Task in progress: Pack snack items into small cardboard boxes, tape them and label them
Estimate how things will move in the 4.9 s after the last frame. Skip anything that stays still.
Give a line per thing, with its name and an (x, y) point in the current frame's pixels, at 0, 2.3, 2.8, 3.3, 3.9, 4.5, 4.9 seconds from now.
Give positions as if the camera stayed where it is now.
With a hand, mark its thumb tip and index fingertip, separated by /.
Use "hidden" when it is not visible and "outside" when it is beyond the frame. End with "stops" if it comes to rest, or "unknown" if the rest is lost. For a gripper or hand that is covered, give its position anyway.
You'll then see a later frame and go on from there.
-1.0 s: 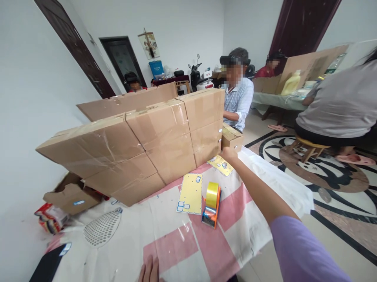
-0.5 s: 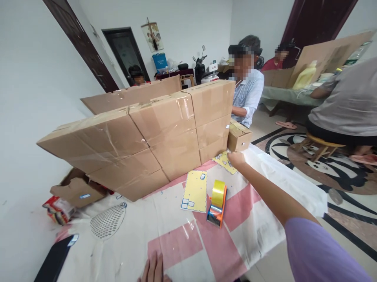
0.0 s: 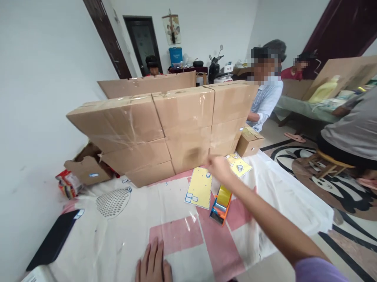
small open cardboard box with torn flaps: hidden (86, 252) (86, 252) (104, 274) (111, 263) (119, 264) (115, 279)
clear snack bag with red ends: (69, 183) (69, 183) (74, 208) (81, 248) (115, 240) (129, 234) (125, 252)
left hand: (163, 261)/(162, 239) (99, 190)/(96, 189) unknown
right hand: (205, 163)/(204, 167) (159, 255)/(157, 227) (161, 252)/(161, 225) (163, 247)/(164, 225) (166, 241)/(167, 230) (170, 236)/(167, 230) (168, 239)/(165, 221)

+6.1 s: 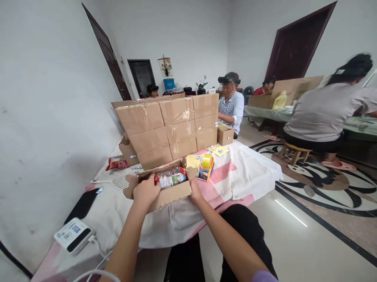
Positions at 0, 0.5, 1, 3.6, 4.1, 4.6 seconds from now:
small open cardboard box with torn flaps: (165, 186) (167, 183) (167, 182) (169, 181) (169, 181) (171, 174)
left hand: (157, 182)/(156, 178) (140, 180)/(132, 173) (139, 184)/(143, 179) unknown

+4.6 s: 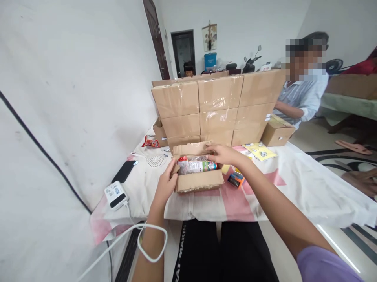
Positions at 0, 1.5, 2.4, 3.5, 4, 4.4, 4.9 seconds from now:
small open cardboard box with torn flaps: (198, 171) (196, 174) (197, 176) (193, 173) (194, 175) stops
left hand: (177, 173)/(176, 159) (181, 161)/(182, 161) (186, 160)/(189, 155) (164, 153)/(183, 154) (164, 154)/(184, 157) (186, 164)/(184, 158) (199, 164)/(201, 159)
right hand: (206, 158)/(204, 154) (217, 160)/(215, 157) (219, 184)/(214, 157) (212, 173)/(210, 161) (216, 171)/(211, 164) (219, 175)/(212, 169) (218, 177)/(214, 164)

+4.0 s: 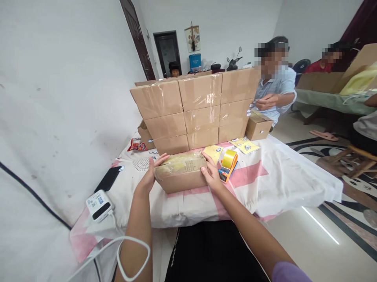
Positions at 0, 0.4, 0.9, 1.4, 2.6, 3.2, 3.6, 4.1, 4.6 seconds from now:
left hand: (147, 155)/(170, 156) (171, 164)/(170, 157) (185, 161)/(187, 157) (183, 160)/(185, 162) (171, 150)/(171, 158) (194, 178)/(191, 160) (193, 177)/(187, 160) (189, 172)/(189, 162) (219, 182)/(216, 176)
right hand: (202, 167)/(197, 161) (205, 171)/(198, 165) (204, 173)/(200, 161) (205, 172)/(200, 161) (203, 162)/(204, 166) (202, 163)/(205, 160) (233, 159)/(235, 163) (223, 163)/(221, 163) (227, 162)/(221, 163)

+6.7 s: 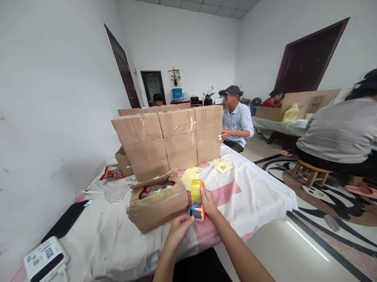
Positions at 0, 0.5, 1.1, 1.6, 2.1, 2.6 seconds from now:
left hand: (195, 214)/(192, 223) (199, 216)/(191, 228) (196, 210)/(194, 203) (194, 205)/(194, 204) (197, 209)/(194, 205) (200, 211)/(197, 205)

